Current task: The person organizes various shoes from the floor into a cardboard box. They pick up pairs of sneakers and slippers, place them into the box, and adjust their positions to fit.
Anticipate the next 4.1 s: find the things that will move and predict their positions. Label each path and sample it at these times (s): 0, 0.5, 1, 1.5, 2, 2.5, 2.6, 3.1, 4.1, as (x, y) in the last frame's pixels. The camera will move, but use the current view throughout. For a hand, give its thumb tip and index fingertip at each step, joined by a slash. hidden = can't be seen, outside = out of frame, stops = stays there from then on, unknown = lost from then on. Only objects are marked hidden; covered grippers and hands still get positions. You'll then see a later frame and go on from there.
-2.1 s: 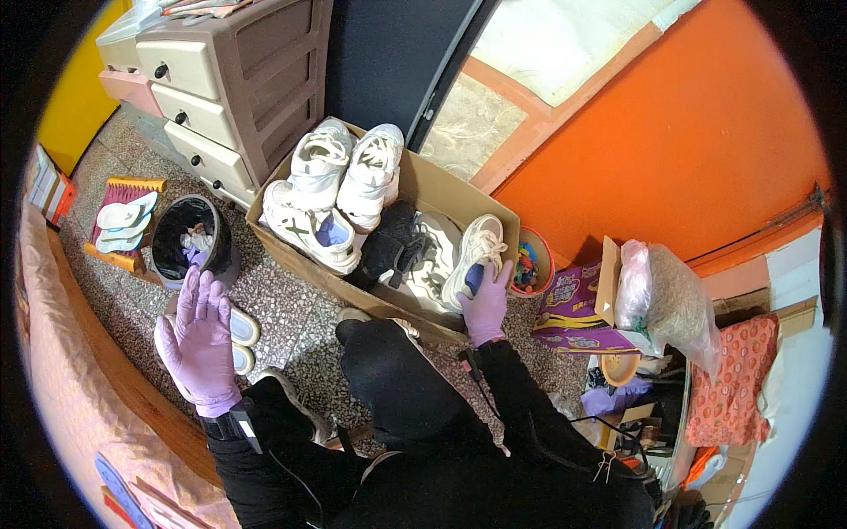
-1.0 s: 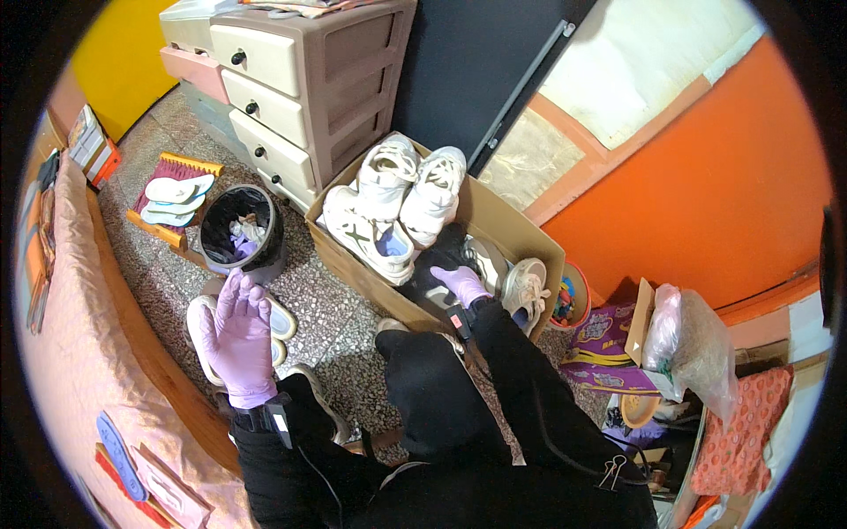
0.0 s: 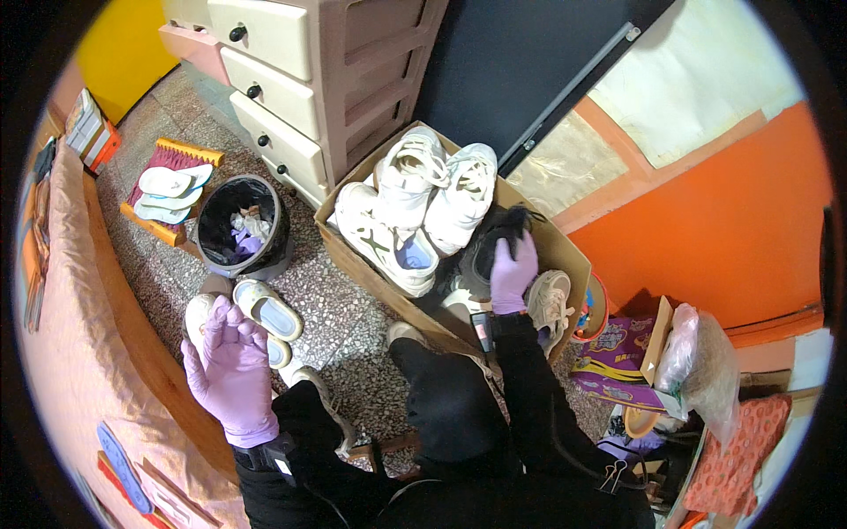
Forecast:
black sneaker: (495, 249) (477, 258) (470, 257) (455, 264) (455, 266) (464, 268) (457, 271) stops
white fleece-lined slipper: hidden hidden hidden hidden hidden (260, 383) (260, 383) (260, 383) (238, 341)
left hand: (181, 342)/(219, 303) (185, 340)/(222, 304) (191, 336)/(229, 301) (194, 335)/(232, 299) (192, 336)/(231, 301) (127, 384)/(131, 342) (122, 391)/(122, 352) (182, 282)/(187, 256) (224, 342)/(193, 314)
right hand: (503, 242)/(509, 231) (493, 262)/(493, 255) (474, 256)/(477, 256) (446, 276)/(477, 251) (447, 279)/(473, 253) (469, 277)/(475, 257) (474, 274)/(475, 259) (278, 347)/(278, 330) (244, 303)/(254, 307)

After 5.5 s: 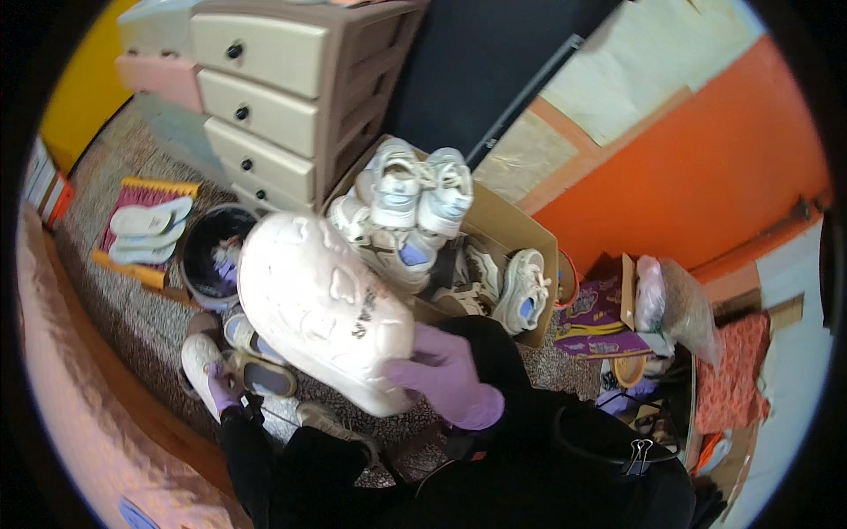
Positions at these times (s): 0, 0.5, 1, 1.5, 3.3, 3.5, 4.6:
cream sneaker with blue insole: (521, 291) (521, 291) (521, 291) (521, 291) (521, 291) (528, 275) (545, 247)
white fleece-lined slipper: (327, 311) (529, 257) (470, 249) (466, 246) (505, 253) stops
white fleece-lined slipper: (204, 370) (176, 357) (275, 334) (420, 271) (520, 259) (509, 256) (562, 265)
left hand: (211, 363)/(219, 360) (175, 374)/(172, 365) (220, 422)/(234, 372) (370, 358)/(387, 289) (516, 281)/(506, 274) (506, 278)/(490, 268) (544, 261)/(529, 238)
right hand: (379, 368)/(370, 345) (543, 245)/(538, 250) (465, 242)/(462, 239) (467, 263)/(463, 270) (540, 285)/(542, 271) (516, 302)/(535, 276) (578, 273)/(573, 249)

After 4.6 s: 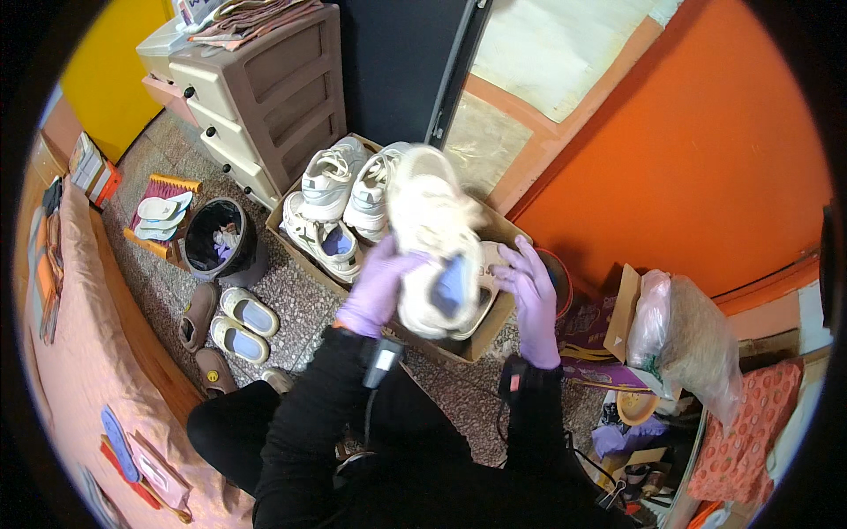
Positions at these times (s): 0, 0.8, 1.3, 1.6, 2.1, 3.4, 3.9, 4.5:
cream sneaker with blue insole: (434, 242) (219, 277) (200, 286) (200, 280) (192, 277) (185, 299) (190, 297) (182, 289)
white fleece-lined slipper: (417, 249) (417, 249) (433, 252) (434, 254) (438, 228) stops
white chunky sneaker: (331, 177) (331, 177) (331, 177) (331, 177) (334, 183) (431, 311) stops
white chunky sneaker: (373, 189) (373, 189) (373, 189) (373, 189) (381, 190) (430, 266) (418, 265) hidden
left hand: (421, 258)/(424, 232) (204, 309)/(205, 289) (180, 309)/(183, 287) (179, 304)/(185, 285) (175, 296)/(184, 277) (163, 314)/(173, 293) (169, 312)/(178, 293) (166, 303)/(174, 283)
right hand: (507, 279)/(515, 250) (458, 276)/(485, 261) (457, 273)/(474, 265) (443, 273)/(463, 270) (345, 170)/(378, 164) (457, 308)/(436, 295) (434, 295)/(429, 282) (365, 204)/(382, 192)

